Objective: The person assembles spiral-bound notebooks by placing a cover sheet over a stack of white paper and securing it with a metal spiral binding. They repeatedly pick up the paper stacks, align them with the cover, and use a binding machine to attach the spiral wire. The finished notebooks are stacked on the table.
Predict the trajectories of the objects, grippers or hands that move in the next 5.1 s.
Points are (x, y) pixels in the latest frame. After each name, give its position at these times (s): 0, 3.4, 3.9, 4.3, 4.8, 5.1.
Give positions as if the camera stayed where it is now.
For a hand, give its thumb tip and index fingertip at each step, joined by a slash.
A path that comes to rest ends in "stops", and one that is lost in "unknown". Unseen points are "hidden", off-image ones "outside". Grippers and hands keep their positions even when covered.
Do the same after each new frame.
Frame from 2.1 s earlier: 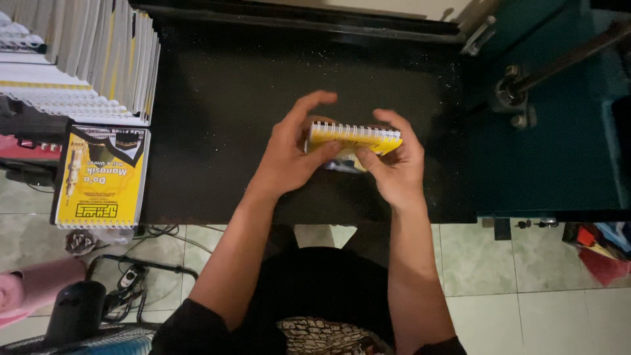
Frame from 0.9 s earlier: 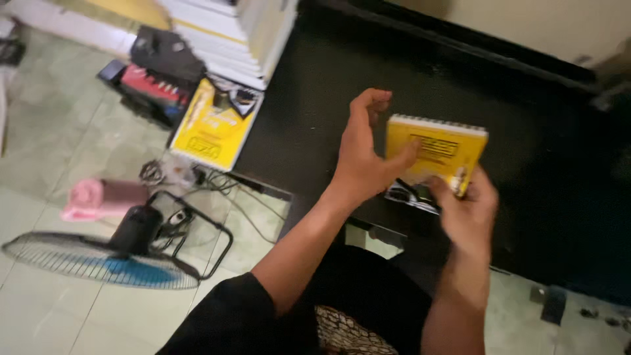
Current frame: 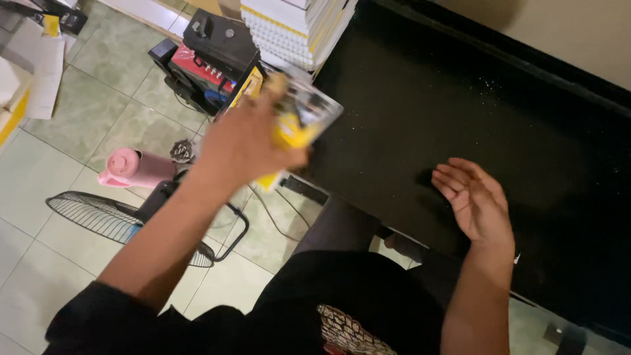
spiral notebook with yellow cover: (291, 123) hidden hidden hidden (255, 112) (255, 112)
spiral notebook with yellow cover: hidden hidden outside (476, 244) (441, 206) (439, 208)

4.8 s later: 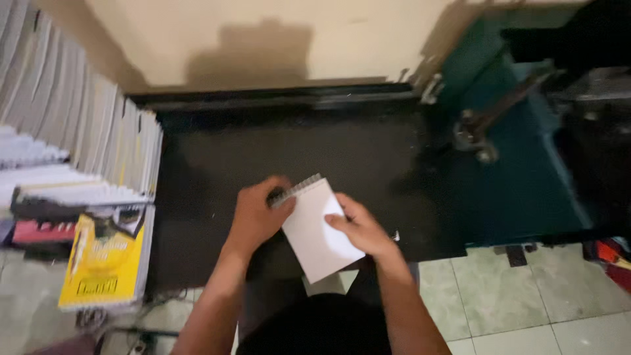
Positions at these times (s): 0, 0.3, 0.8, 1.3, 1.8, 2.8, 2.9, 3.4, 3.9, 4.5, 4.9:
spiral notebook with yellow cover: (319, 229) (319, 231) (321, 234) (319, 236) (321, 231) (317, 204) (314, 190) (308, 176) (302, 139) stops
left hand: (295, 202)/(291, 191) (313, 191)/(315, 188) (330, 190)/(333, 188) (331, 196)/(333, 191) (306, 213)/(311, 197) (289, 177)/(284, 145) (285, 178)/(265, 146) (306, 226)/(300, 199) (290, 177)/(290, 156) (289, 176)/(283, 149) (291, 179)/(280, 144)
right hand: (328, 222)/(322, 208) (331, 223)/(324, 206) (334, 226)/(329, 211) (331, 231)/(326, 209) (335, 230)/(332, 211) (338, 217)/(346, 186) (333, 201)/(343, 175) (324, 218)/(327, 190) (320, 175)/(319, 152) (320, 178)/(335, 147) (320, 178)/(336, 146)

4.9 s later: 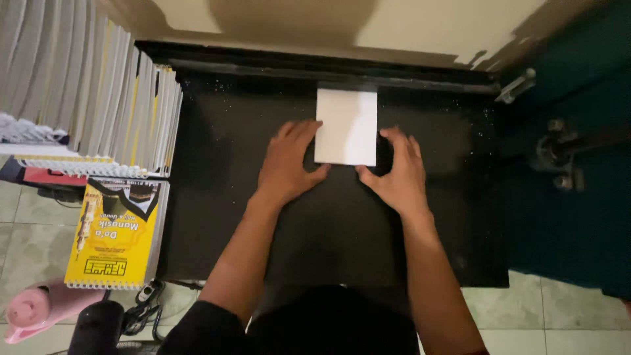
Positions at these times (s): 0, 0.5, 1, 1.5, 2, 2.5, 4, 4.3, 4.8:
spiral notebook with yellow cover: (346, 125) (353, 144) (425, 199) (433, 202) (433, 218) (420, 233) (338, 226) (309, 255) (104, 245)
left hand: (327, 172)/(320, 128) (344, 201)/(336, 152) (398, 268)/(437, 250) (393, 246)/(419, 215) (380, 194)/(385, 188) (438, 226)/(442, 195) (307, 291)/(346, 230) (286, 319)/(294, 256) (147, 257)/(75, 248)
right hand: (360, 174)/(385, 139) (379, 175)/(397, 144) (438, 242)/(419, 181) (414, 240)/(416, 178) (420, 240)/(413, 177) (425, 245)/(408, 196) (359, 217)/(350, 199) (347, 198)/(321, 184) (382, 175)/(367, 168)

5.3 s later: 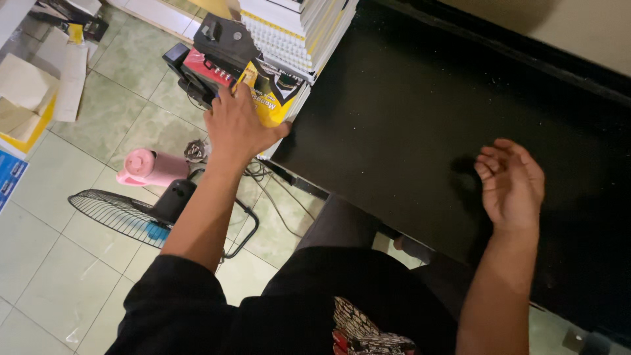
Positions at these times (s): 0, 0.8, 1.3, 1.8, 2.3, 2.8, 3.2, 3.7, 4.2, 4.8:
spiral notebook with yellow cover: hidden hidden outside outside outside outside outside outside hidden (630, 247)
right hand: (512, 157)/(499, 149) (497, 163)/(491, 148) (480, 151)/(476, 139) (534, 218)/(528, 208) unknown

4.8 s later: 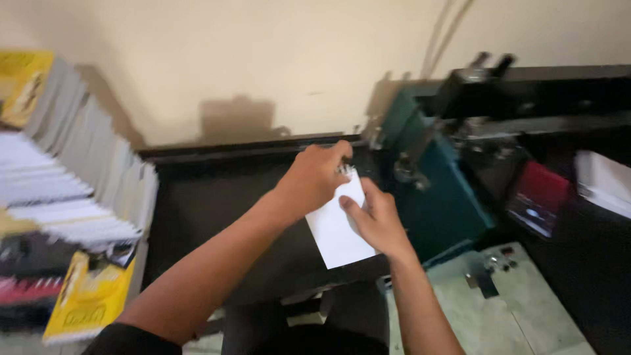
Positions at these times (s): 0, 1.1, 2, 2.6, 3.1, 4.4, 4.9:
spiral notebook with yellow cover: (338, 221) (287, 249) (287, 247) (286, 244) (279, 214) (278, 181) (279, 182)
left hand: (346, 186)/(347, 168) (300, 217)/(302, 212) (288, 222)/(290, 214) (265, 228)/(276, 219) (267, 228)/(254, 197) (278, 215)/(271, 194) (279, 218)/(266, 184)
right hand: (344, 206)/(348, 198) (296, 235)/(290, 230) (299, 237)/(296, 229) (300, 239)/(299, 224) (295, 222)/(306, 202) (295, 213)/(295, 194) (295, 217)/(301, 187)

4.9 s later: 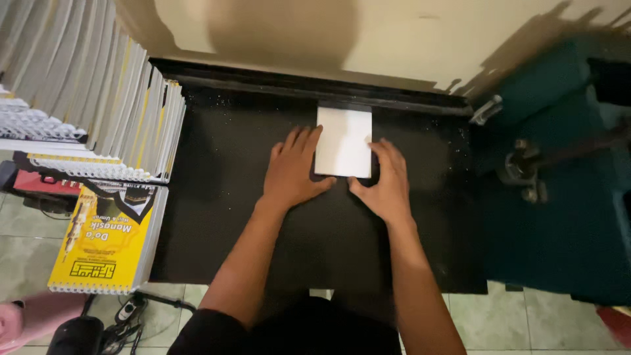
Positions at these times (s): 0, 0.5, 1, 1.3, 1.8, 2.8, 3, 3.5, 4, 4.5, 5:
spiral notebook with yellow cover: (344, 141) (350, 162) (413, 203) (412, 209) (396, 248) (349, 216) (352, 213) (306, 248) (117, 240) (101, 233) (114, 223)
left hand: (332, 185)/(324, 136) (351, 222)/(346, 173) (369, 234)/(392, 217) (378, 246)/(381, 234) (349, 165)/(354, 149) (348, 239)/(343, 222) (344, 235)/(342, 217) (288, 292)/(316, 248) (168, 274)/(103, 239) (153, 230)/(76, 220) (160, 237)/(83, 216)
right hand: (351, 187)/(369, 151) (382, 200)/(391, 168) (416, 232)/(404, 181) (419, 235)/(399, 184) (406, 270)/(374, 203) (343, 232)/(364, 201) (355, 230)/(362, 210) (332, 246)/(321, 224) (337, 193)/(328, 180) (354, 189)/(347, 184) (353, 189)/(346, 182)

